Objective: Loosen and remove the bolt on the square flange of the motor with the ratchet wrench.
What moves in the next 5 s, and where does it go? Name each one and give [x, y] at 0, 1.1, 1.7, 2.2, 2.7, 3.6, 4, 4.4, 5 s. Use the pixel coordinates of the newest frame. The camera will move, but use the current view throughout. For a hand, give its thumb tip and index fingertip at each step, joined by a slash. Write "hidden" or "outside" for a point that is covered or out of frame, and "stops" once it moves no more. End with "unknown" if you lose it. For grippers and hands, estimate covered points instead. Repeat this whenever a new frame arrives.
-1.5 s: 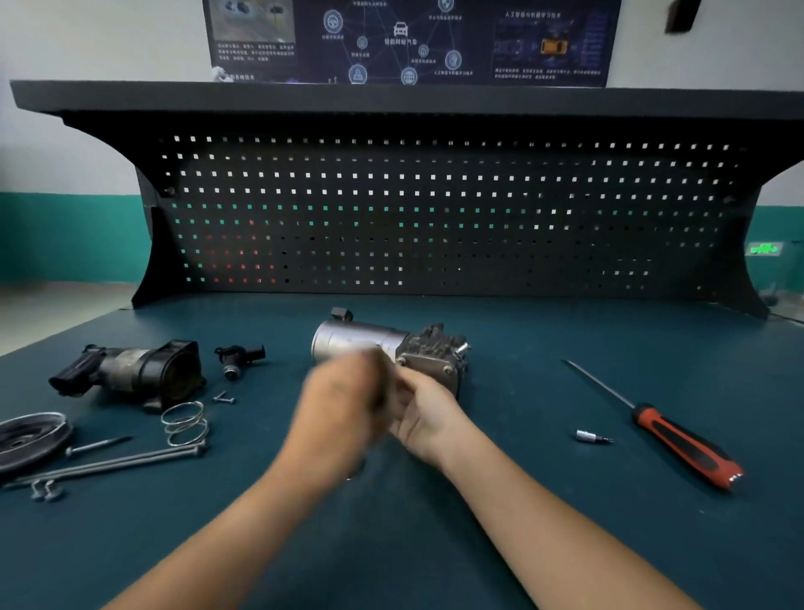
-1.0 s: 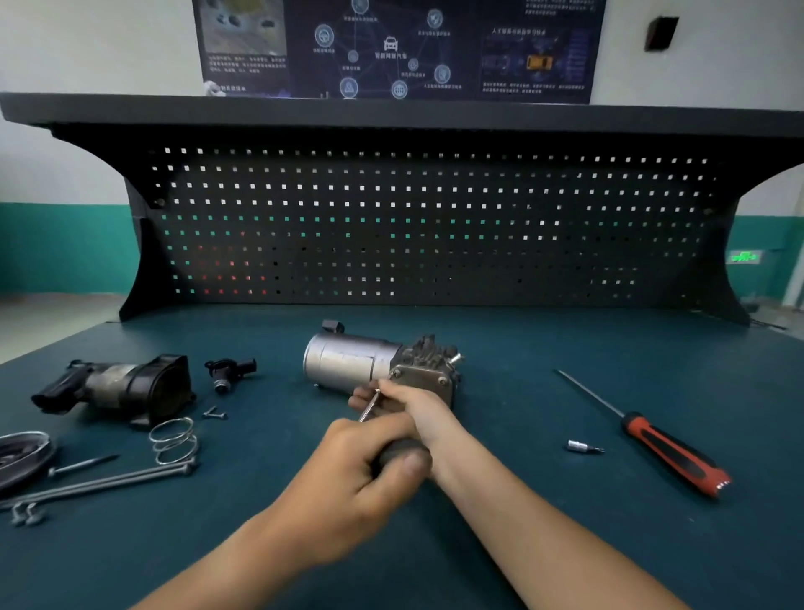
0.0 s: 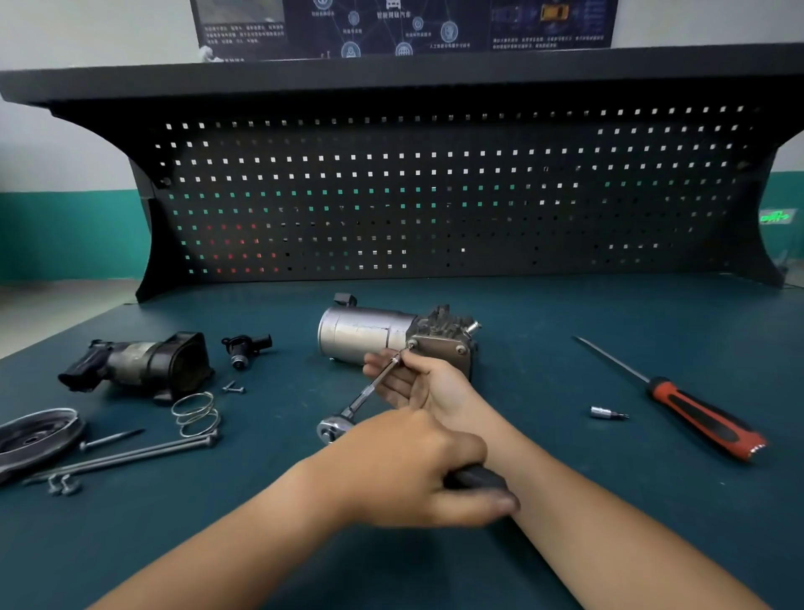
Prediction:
ratchet wrench with black handle and extension: [383, 450] [355, 403] [323, 400] [304, 387] [408, 401] [303, 379] [406, 470] [313, 403] [329, 393]
left hand: [504, 495]/[455, 470] [340, 295]/[361, 354] [224, 295]/[291, 328] [197, 309]/[255, 332] [445, 344]/[446, 379] [247, 293]/[262, 310] [482, 500]/[507, 455] [272, 292]/[294, 295] [305, 276]/[322, 273]
right hand: [396, 354]/[378, 354] [413, 352]/[398, 357] [400, 357]/[390, 361] [402, 356]/[384, 358] [395, 353]/[384, 360] [397, 353]/[385, 353] [389, 352]/[384, 359] [395, 358]/[384, 357] [400, 359]/[389, 355]

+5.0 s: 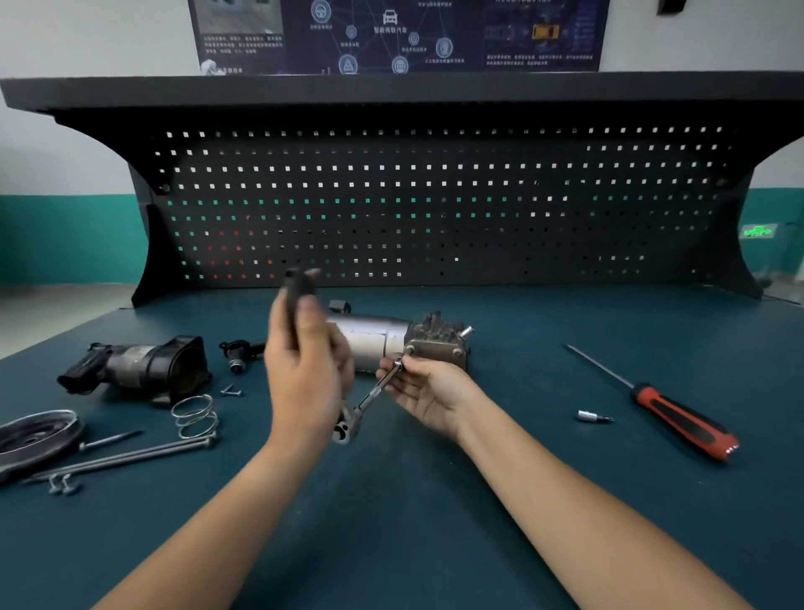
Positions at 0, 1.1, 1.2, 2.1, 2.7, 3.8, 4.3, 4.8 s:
ratchet wrench with black handle and extension: [329, 392] [324, 390] [320, 395] [384, 372] [374, 370] [311, 397] [307, 401] [391, 503]
small silver flange bolt: [410, 350] [405, 350] [402, 350] hidden hidden [413, 350] [403, 363] [390, 382]
left hand: [308, 282]/[324, 280] [268, 292]/[295, 289] [289, 283]/[305, 281] [428, 347]/[436, 306] [414, 339]/[422, 304] [257, 299]/[299, 317] [328, 328]/[338, 352] [475, 532]/[439, 510]
right hand: [396, 363]/[385, 359] [402, 362]/[387, 360] [395, 362]/[385, 361] [399, 358]/[391, 359] [399, 363]/[393, 362] [402, 353]/[389, 360] [397, 361]/[389, 369] [388, 378]/[382, 385]

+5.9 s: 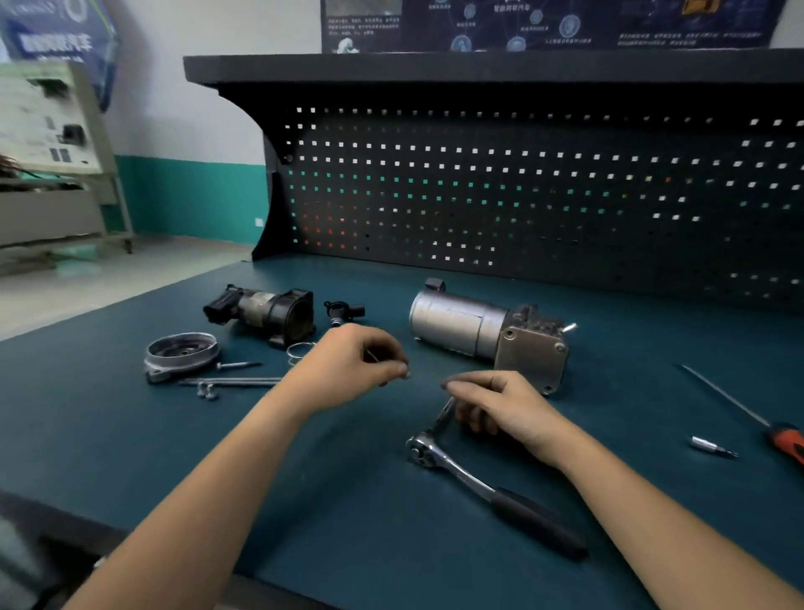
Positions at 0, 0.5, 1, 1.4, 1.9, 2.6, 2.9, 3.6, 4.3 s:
ratchet wrench with black handle and extension: [475, 483] [473, 481] [472, 482] [464, 418] [481, 368] [525, 395] [538, 402] [511, 396] [503, 390]
small silver flange bolt: [374, 358] [175, 389] [196, 394] [196, 394] hidden hidden hidden hidden hidden
left hand: [403, 367]/[406, 371] [178, 394]/[181, 391] [546, 596]/[534, 515] [523, 387]/[494, 397] [443, 240]/[474, 295] [531, 296]/[536, 350] [566, 311]/[539, 348] [512, 296]/[525, 353] [467, 260]/[496, 324]
right hand: [441, 385]/[437, 386] [436, 392]/[431, 398] [457, 388]/[456, 396] [480, 385]/[481, 420] [539, 355]/[527, 355] [545, 353]/[530, 351] [587, 365]/[579, 339] [555, 351]/[549, 328] [550, 350]/[546, 329]

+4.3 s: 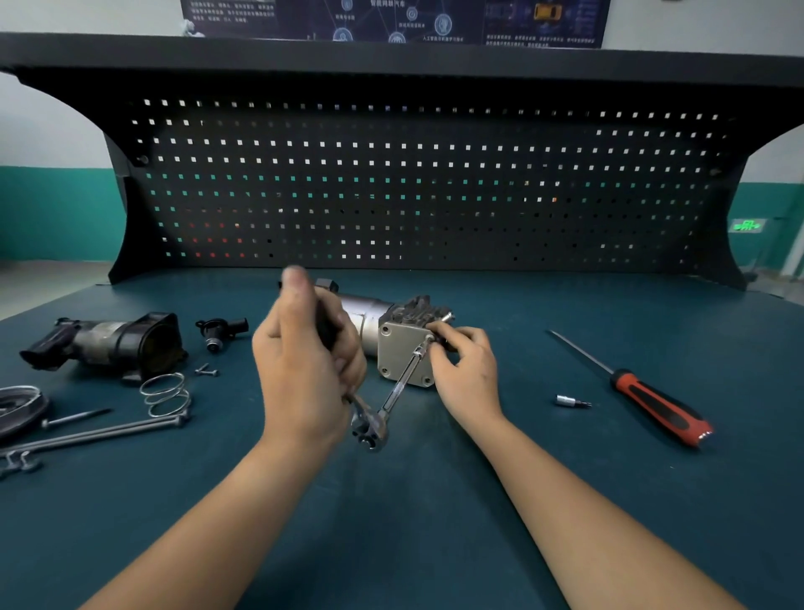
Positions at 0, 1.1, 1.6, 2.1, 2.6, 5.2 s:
ratchet wrench with black handle and extension: [353, 399] [322, 406] [335, 413] [379, 447] [365, 392] [391, 425]
left hand: [299, 264]/[339, 330] [267, 258]/[313, 331] [302, 279]/[334, 347] [480, 467]/[445, 470] [392, 322]/[376, 373] [511, 413]/[486, 406]
right hand: [434, 338]/[429, 318] [414, 348]/[412, 324] [413, 349]/[411, 323] [413, 347]/[413, 324] [418, 345]/[416, 322] [433, 338]/[439, 345]

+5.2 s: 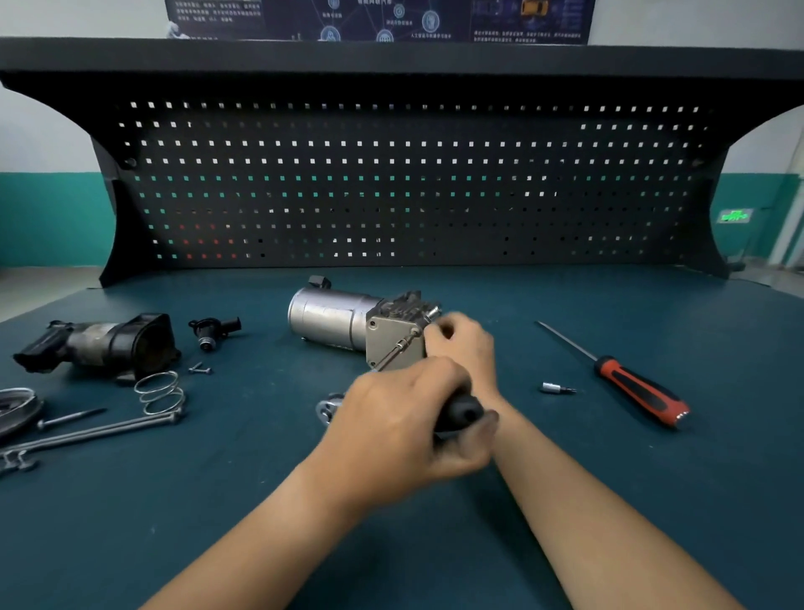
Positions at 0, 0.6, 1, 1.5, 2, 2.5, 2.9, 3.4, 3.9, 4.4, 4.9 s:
ratchet wrench with black handle and extension: [377, 410] [245, 385] [215, 417] [201, 413] [195, 393] [194, 393] [198, 400] [222, 362] [216, 348] [259, 370] [286, 367]
left hand: [490, 395]/[467, 390] [257, 343]/[270, 377] [150, 294]/[173, 347] [97, 270]/[157, 328] [109, 270]/[179, 328] [107, 279]/[183, 333] [115, 286]/[187, 341] [243, 304]/[254, 353] [209, 241]/[225, 290] [322, 347]/[309, 379] [206, 258]/[243, 294]
right hand: [421, 330]/[427, 337] [366, 360]/[378, 315] [359, 359]/[375, 315] [365, 374]/[386, 311] [379, 371]/[398, 308] [432, 353]/[406, 303] [428, 358]/[406, 305] [417, 374]/[403, 307] [391, 377]/[393, 305] [387, 378]/[392, 307] [444, 351]/[459, 313]

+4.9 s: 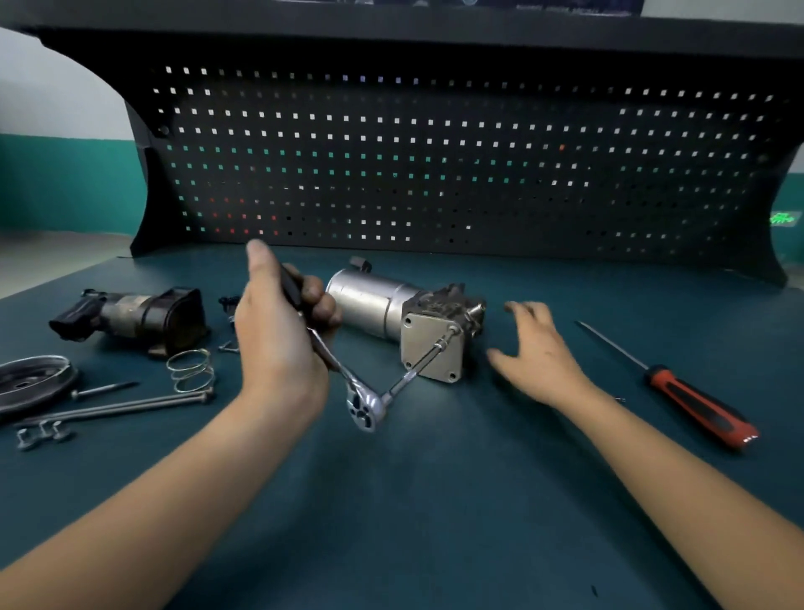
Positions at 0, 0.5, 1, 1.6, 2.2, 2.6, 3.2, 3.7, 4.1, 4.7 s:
ratchet wrench with black handle and extension: [329, 357] [422, 346] [407, 359] [508, 388] [513, 385] [403, 358] [408, 367] [403, 370] [417, 376] [433, 391]
left hand: [252, 236]/[289, 277] [368, 226]/[397, 262] [365, 242]/[390, 266] [591, 396]/[568, 400] [597, 393]/[580, 366] [394, 209]/[408, 267] [383, 219]/[407, 281] [424, 226]/[419, 279] [413, 227]/[426, 281] [450, 266]/[451, 301]
right hand: [484, 347]/[501, 308] [482, 323]/[465, 334] [489, 319]/[475, 320] [484, 344]/[492, 338] [486, 351]/[478, 347] [463, 339]/[443, 341] [453, 335]/[439, 340] [449, 334]/[439, 337] [453, 333]/[436, 337] [457, 337]/[444, 337]

